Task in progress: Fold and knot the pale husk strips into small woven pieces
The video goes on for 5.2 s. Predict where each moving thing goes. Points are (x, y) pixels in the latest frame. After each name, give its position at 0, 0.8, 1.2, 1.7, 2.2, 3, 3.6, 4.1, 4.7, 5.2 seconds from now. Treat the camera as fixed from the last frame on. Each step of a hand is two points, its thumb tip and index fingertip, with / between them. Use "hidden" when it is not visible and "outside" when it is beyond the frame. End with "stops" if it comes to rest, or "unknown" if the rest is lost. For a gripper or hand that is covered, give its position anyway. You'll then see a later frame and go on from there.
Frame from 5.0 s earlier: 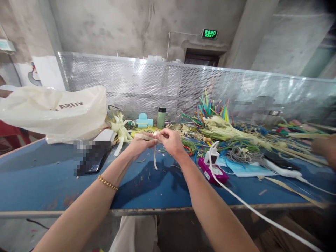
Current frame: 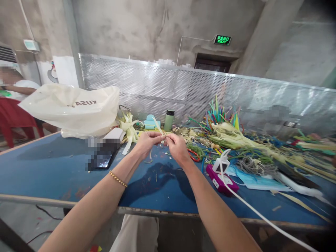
left hand: (166, 138)/(164, 138) (171, 144)/(168, 143) (171, 142)/(166, 143) (171, 145)/(169, 143) (166, 139)/(163, 140) (165, 139)/(161, 140) (164, 140)/(161, 141) (163, 142)/(165, 139) (164, 137)/(160, 137) (166, 140)/(161, 138)
right hand: (166, 138)/(164, 144) (168, 135)/(170, 140) (169, 134)/(171, 140) (169, 133)/(170, 138) (165, 139)/(163, 135) (164, 139)/(164, 137) (166, 139)/(164, 138) (162, 141)/(164, 135) (172, 133)/(172, 134) (164, 141)/(163, 142)

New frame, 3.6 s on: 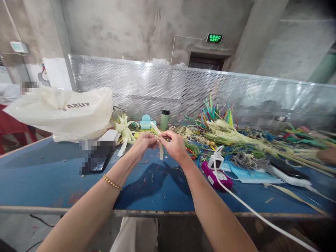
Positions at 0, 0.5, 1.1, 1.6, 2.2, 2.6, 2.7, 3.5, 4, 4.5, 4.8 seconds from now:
right hand: (161, 139)/(159, 137) (157, 140)/(159, 134) (167, 132)/(167, 133) (159, 141)/(158, 141) (160, 140)/(159, 141) (159, 139)/(158, 140) (159, 139)/(157, 140) (160, 137)/(158, 140) (163, 133)/(162, 135) (162, 136)/(160, 137) (162, 136)/(161, 138)

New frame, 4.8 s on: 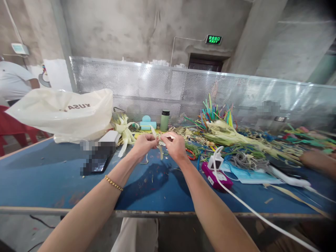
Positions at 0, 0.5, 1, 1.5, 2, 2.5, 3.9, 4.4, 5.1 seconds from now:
right hand: (162, 137)/(161, 138) (165, 137)/(163, 139) (166, 136)/(164, 138) (165, 136)/(164, 138) (164, 137)/(163, 139) (164, 137)/(164, 140) (159, 137)/(159, 141) (158, 137)/(161, 140) (158, 142)/(160, 145)

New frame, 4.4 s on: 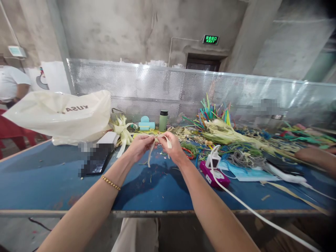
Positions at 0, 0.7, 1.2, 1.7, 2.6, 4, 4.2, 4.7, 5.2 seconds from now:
left hand: (157, 138)/(157, 141) (158, 138)/(155, 139) (157, 136)/(155, 140) (158, 141)/(156, 141) (157, 142)/(154, 144) (157, 133)/(156, 142) (161, 140)/(156, 144) (161, 144)/(155, 147) (158, 141)/(153, 144)
right hand: (156, 137)/(159, 140) (155, 142)/(158, 145) (156, 137)/(158, 142) (155, 138)/(158, 142) (154, 140)/(158, 143) (160, 136)/(161, 141) (159, 137)/(160, 141) (158, 138)/(160, 142) (154, 142)/(158, 148)

